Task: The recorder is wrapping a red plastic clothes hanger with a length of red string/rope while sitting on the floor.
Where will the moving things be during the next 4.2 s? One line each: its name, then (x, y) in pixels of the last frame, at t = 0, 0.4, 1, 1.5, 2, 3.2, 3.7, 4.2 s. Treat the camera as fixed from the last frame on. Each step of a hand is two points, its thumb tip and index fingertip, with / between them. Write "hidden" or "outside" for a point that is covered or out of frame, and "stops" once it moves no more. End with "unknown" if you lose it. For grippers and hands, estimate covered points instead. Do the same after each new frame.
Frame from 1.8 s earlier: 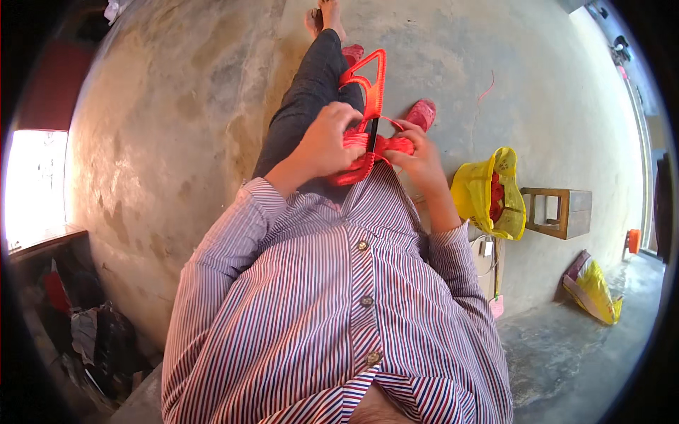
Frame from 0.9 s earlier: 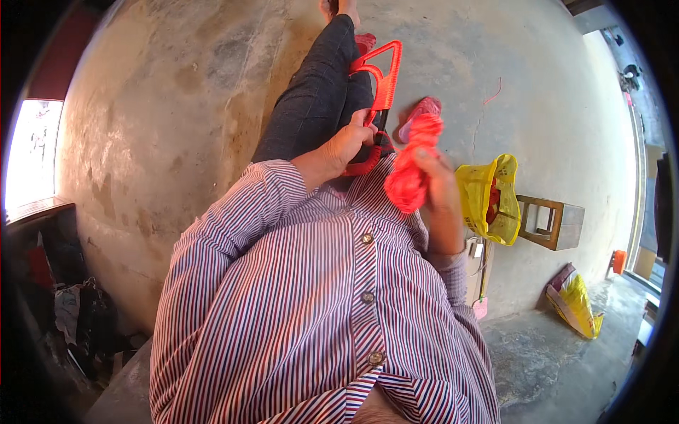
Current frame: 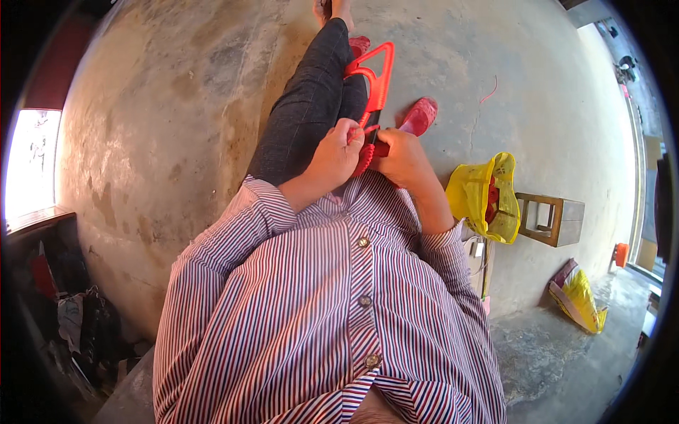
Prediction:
bundle of red string: (379, 152) (378, 133) (574, 247) (526, 238) (376, 127) (507, 196) (415, 189) (387, 155)
left hand: (356, 133)/(355, 129) (376, 109)/(374, 112) (367, 115)/(373, 132) (367, 135)/(373, 138) (378, 144)/(377, 95) (367, 143)/(375, 116) (370, 141)/(374, 115) (354, 122)/(355, 122)
right hand: (373, 162)/(380, 143) (370, 154)/(381, 121) (609, 225)/(592, 220) (552, 230)/(540, 219) (415, 153)/(389, 145) (524, 179)/(513, 153) (415, 172)/(409, 165) (394, 162)/(394, 140)

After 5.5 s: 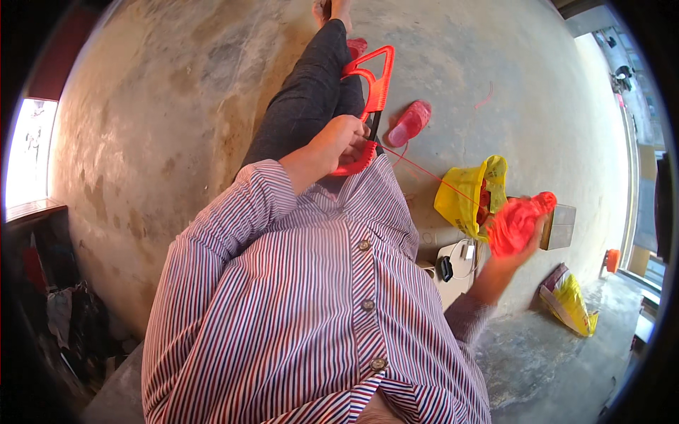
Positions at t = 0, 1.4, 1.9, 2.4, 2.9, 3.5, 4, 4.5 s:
bundle of red string: (520, 223) (427, 124) (504, 255) (384, 157) (385, 126) (609, 279) (544, 230) (380, 132)
left hand: (367, 126)/(368, 133) (367, 130)/(372, 113) (367, 136)/(370, 114) (348, 121)/(339, 119) (366, 88)/(370, 98) (367, 124)/(367, 128) (359, 129)/(362, 129) (394, 142)/(401, 126)
right hand: (544, 221)/(534, 197) (458, 123)/(450, 103) (580, 243)/(564, 208) (394, 164)/(392, 142) (382, 143)/(400, 109) (613, 279)/(603, 267) (547, 237)/(540, 230) (405, 159)/(386, 147)

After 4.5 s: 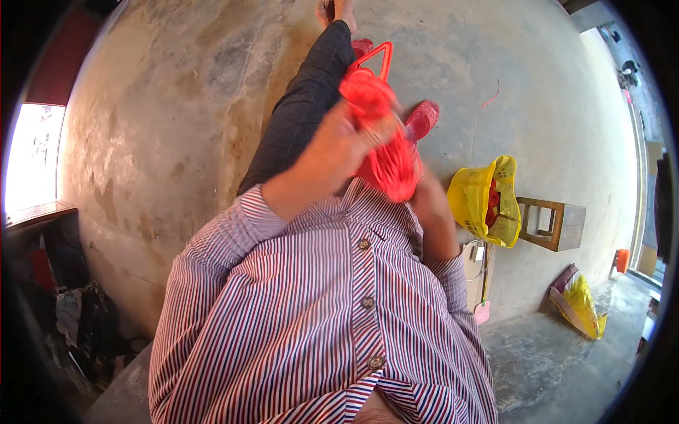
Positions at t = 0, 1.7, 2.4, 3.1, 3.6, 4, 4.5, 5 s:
bundle of red string: (382, 136) (407, 184) (373, 158) (516, 150) (579, 263) (410, 183) (325, 138) (424, 118)
left hand: (397, 146)/(404, 129) (368, 141)/(376, 131) (345, 123)/(347, 124) (368, 120)/(370, 129) (369, 126)/(377, 128) (415, 174)/(421, 156) (318, 137)/(333, 123) (350, 125)/(353, 112)
right hand: (410, 162)/(391, 150) (404, 163)/(406, 152) (368, 152)/(373, 134) (536, 146)/(529, 133) (585, 264)/(588, 247) (429, 175)/(404, 159) (399, 137)/(393, 134) (431, 131)/(436, 115)

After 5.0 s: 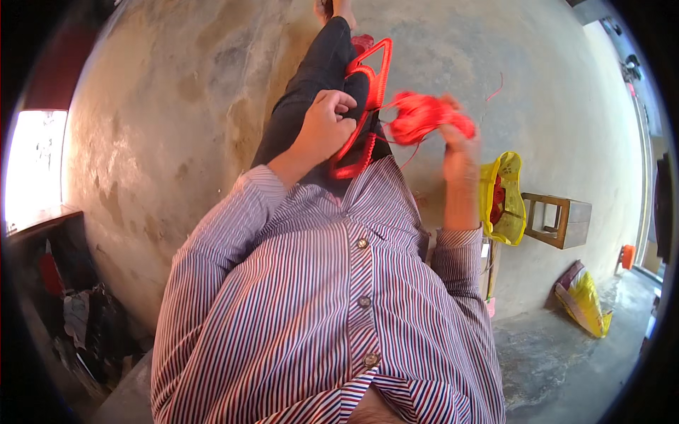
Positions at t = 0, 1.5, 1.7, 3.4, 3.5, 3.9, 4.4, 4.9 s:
bundle of red string: (426, 117) (495, 213) (424, 164) (469, 196) (403, 193) (323, 86) (342, 131) (370, 143)
left hand: (352, 124)/(354, 111) (395, 137)/(398, 112) (360, 101)/(356, 103) (381, 147)/(377, 124) (406, 188)/(414, 152) (322, 76)/(324, 46) (336, 128)/(353, 115) (354, 144)/(360, 126)
right hand: (433, 130)/(438, 113) (506, 220)/(494, 165) (420, 169)/(425, 144) (494, 187)/(479, 170) (430, 178)/(398, 155) (459, 137)/(442, 126) (380, 133)/(377, 131) (381, 155)/(388, 140)

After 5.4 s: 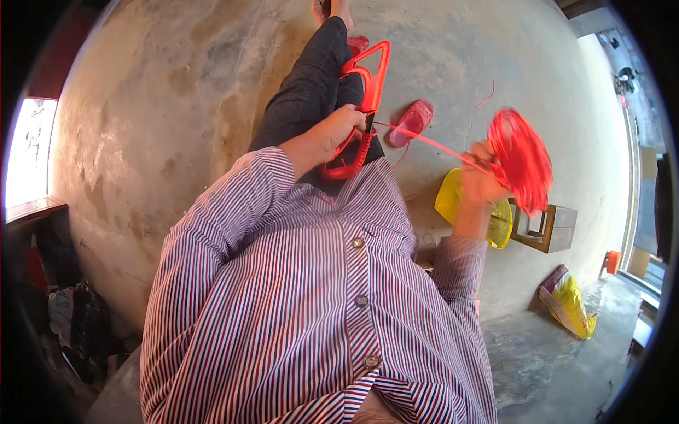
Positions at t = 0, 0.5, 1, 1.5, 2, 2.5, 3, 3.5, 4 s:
bundle of red string: (520, 161) (396, 171) (410, 169) (410, 168) (411, 206) (395, 161) (342, 107) (584, 191) (538, 234)
left hand: (363, 126)/(370, 117) (365, 145)/(376, 122) (361, 145)/(376, 121) (367, 144)/(378, 124) (370, 142)/(378, 130) (352, 110)/(350, 110) (373, 113)/(370, 111) (362, 114)/(362, 114) (369, 127)/(367, 113)
right hand: (517, 173)/(508, 147) (399, 152)/(401, 139) (401, 144)/(405, 140) (397, 148)/(406, 139) (406, 186)/(407, 171) (399, 172)/(396, 148) (370, 145)/(380, 118) (585, 191)/(583, 171) (543, 242)/(539, 219)

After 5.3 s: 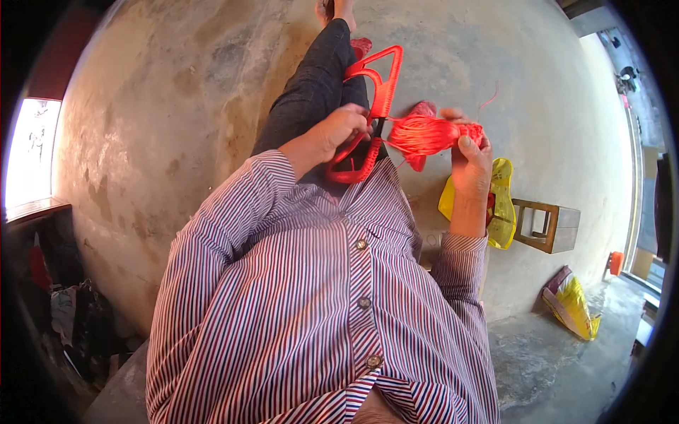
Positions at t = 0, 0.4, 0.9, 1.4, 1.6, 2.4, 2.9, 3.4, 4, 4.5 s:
bundle of red string: (432, 135) (546, 208) (419, 174) (463, 227) (412, 175) (374, 125) (549, 204) (510, 211) (343, 110) (366, 145)
left hand: (363, 125)/(370, 116) (367, 140)/(377, 132) (371, 139)/(379, 129) (392, 127)/(391, 111) (356, 106)/(354, 106) (371, 90)/(372, 89) (367, 110)/(367, 110) (373, 123)/(373, 115) (333, 113)/(351, 96) (362, 146)/(365, 130)
right hand: (459, 137)/(457, 120) (569, 191)/(555, 176) (415, 147)/(410, 149) (495, 232)/(475, 188) (406, 177)/(409, 155) (372, 137)/(385, 111) (575, 193)/(560, 172) (532, 203)/(520, 184) (430, 137)/(419, 126) (384, 165)/(385, 140)

